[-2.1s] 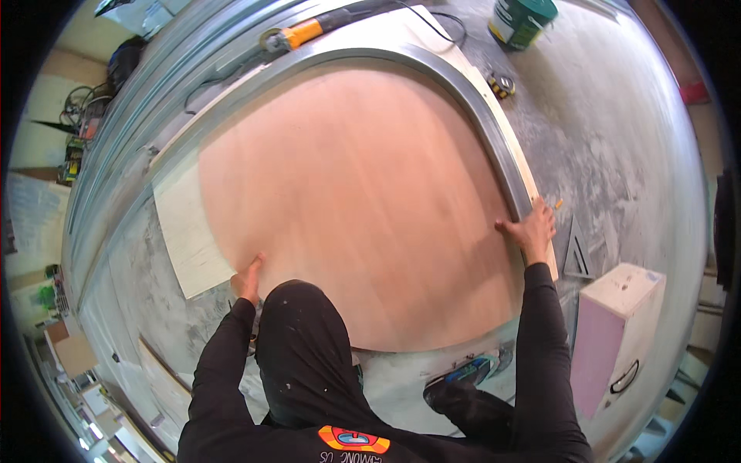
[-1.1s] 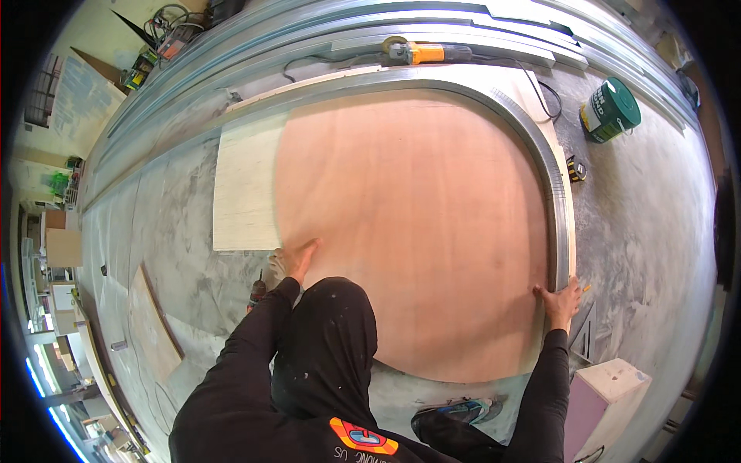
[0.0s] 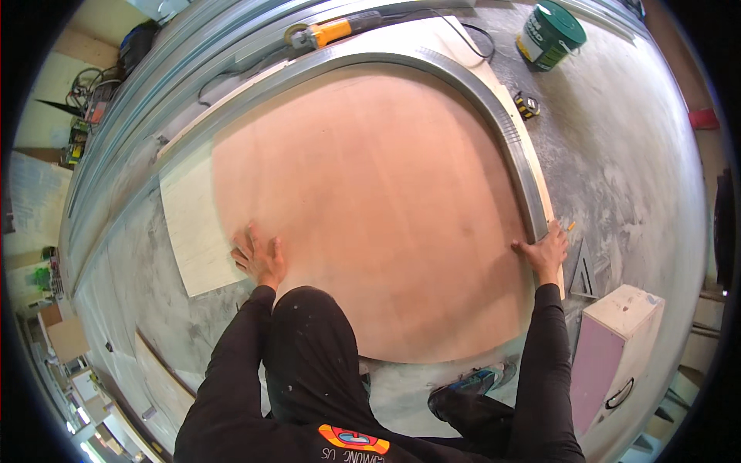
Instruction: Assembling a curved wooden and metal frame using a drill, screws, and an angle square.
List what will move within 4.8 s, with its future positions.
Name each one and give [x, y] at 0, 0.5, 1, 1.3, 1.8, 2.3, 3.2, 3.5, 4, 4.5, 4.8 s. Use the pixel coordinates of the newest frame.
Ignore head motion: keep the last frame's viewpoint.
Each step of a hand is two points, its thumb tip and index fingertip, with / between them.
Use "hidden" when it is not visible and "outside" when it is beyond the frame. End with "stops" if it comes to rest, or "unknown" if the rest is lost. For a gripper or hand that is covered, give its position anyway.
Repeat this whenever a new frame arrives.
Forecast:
left hand: [278, 240]/[250, 224] [273, 238]/[246, 224] [270, 237]/[244, 223] [276, 243]/[250, 226] [284, 247]/[253, 229] [273, 229]/[245, 216] [462, 204]/[466, 151] [289, 195]/[268, 182] [245, 332]/[240, 331] [264, 341]/[254, 332] [249, 343]/[245, 336]
right hand: [519, 246]/[558, 223] [513, 244]/[555, 222] [512, 244]/[554, 223] [516, 249]/[555, 223] [523, 251]/[561, 226] [515, 248]/[556, 223] [507, 246]/[549, 222] [513, 246]/[553, 221] [525, 243]/[561, 220] [532, 242]/[566, 219] [536, 242]/[569, 217]

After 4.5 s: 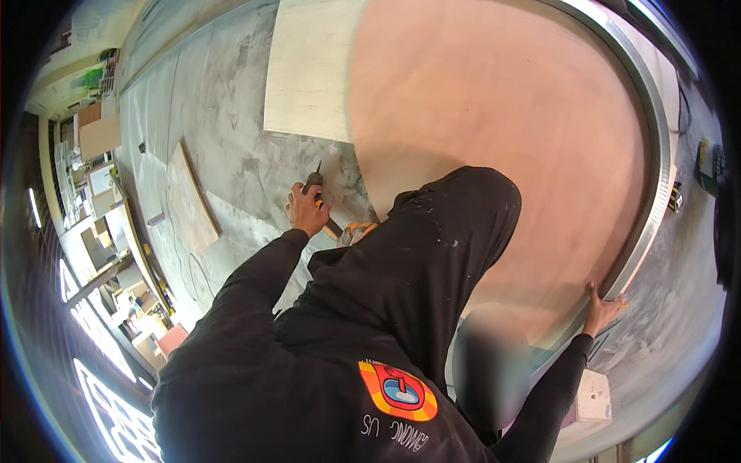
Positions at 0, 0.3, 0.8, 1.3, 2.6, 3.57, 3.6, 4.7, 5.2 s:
orange cordless drill: [316, 206] [306, 207] [304, 212] [304, 212] [304, 212] [304, 212] [304, 212] [288, 199] [286, 195]
left hand: [324, 206]/[319, 192] [305, 199]/[305, 190] [399, 114]/[394, 99] [563, 286]/[562, 282] [302, 151]/[301, 151] [296, 150]/[295, 151] [295, 150]/[294, 151] [299, 193]/[300, 202] [293, 197]/[291, 201]

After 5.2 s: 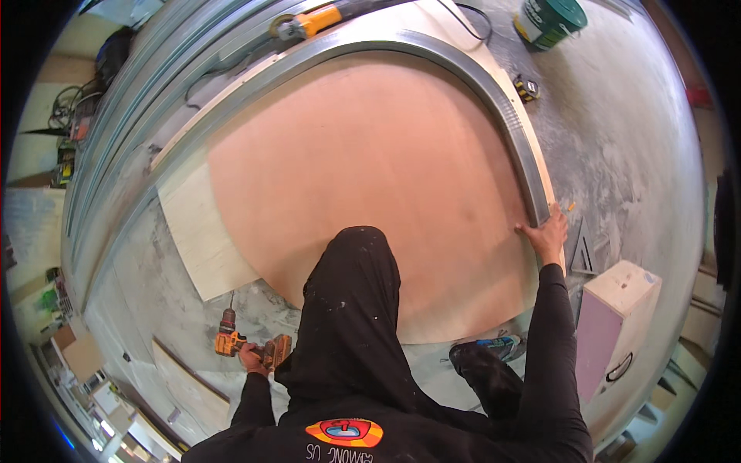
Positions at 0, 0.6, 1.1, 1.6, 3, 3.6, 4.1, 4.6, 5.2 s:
orange cordless drill: [235, 344] [217, 308] [210, 295] [207, 296] [207, 296] [207, 296] [207, 296] [216, 279] [247, 227]
small dark screw: hidden hidden hidden hidden [286, 213] [291, 213] [297, 202] stops
left hand: [251, 343]/[252, 347] [238, 312]/[234, 310] [226, 303]/[224, 304] [242, 303]/[240, 298] [303, 195]/[302, 199] [308, 197]/[303, 195] [225, 281]/[215, 295] [236, 276]/[238, 278] [263, 242]/[256, 236]
right hand: [521, 228]/[555, 204] [521, 220]/[557, 195] [524, 218]/[559, 194] [524, 217]/[557, 193] [523, 219]/[556, 195] [523, 220]/[556, 195] [520, 211]/[551, 187] [557, 205]/[584, 189] [519, 218]/[553, 195]

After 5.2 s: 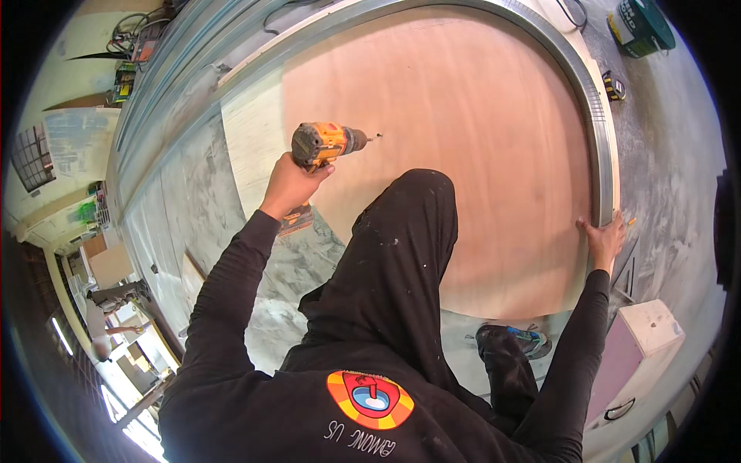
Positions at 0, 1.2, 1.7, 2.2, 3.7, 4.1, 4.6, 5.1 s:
orange cordless drill: [318, 148] [324, 145] [322, 143] [323, 140] [332, 138] stops
left hand: [330, 168]/[324, 162] [335, 164]/[328, 158] [333, 162]/[324, 158] [334, 160]/[326, 155] [331, 161]/[327, 150] [342, 157]/[330, 141] [335, 159]/[332, 150] [328, 154]/[326, 149]

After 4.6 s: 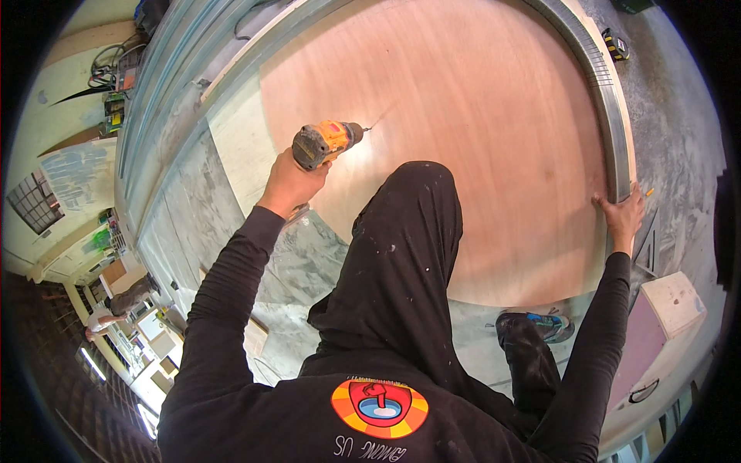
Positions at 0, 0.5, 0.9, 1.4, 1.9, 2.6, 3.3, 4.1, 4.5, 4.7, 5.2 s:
orange cordless drill: [320, 147] [321, 142] [323, 141] [306, 144] [324, 134] [341, 139] stops
small dark screw: hidden hidden hidden hidden hidden hidden [458, 127] [432, 116] [420, 112] [414, 110] [415, 106]
left hand: [328, 162]/[324, 153] [319, 159]/[317, 153] [321, 158]/[320, 153] [327, 157]/[314, 154] [323, 156]/[312, 134] [544, 318]/[545, 316] [464, 130]/[464, 126] [419, 107]/[411, 106] [419, 106]/[410, 104] [421, 106]/[411, 101] [342, 176]/[321, 139]

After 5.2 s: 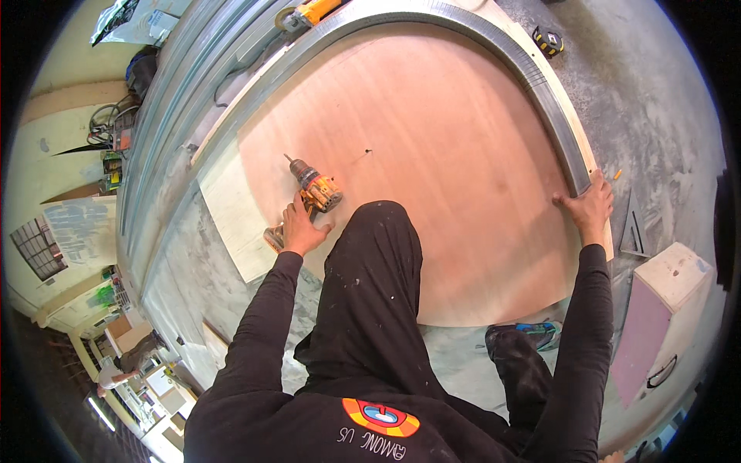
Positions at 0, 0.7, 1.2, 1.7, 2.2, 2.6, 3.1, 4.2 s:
orange cordless drill: [317, 194] [295, 183] [315, 174] [315, 173] [320, 158] [321, 154] [305, 168] [299, 174]
left hand: [319, 224]/[297, 192] [317, 194]/[307, 192] [334, 188]/[329, 184] [335, 190]/[331, 183] [334, 181]/[329, 169] [333, 180]/[330, 168] [322, 186]/[315, 171] [319, 185]/[322, 191]

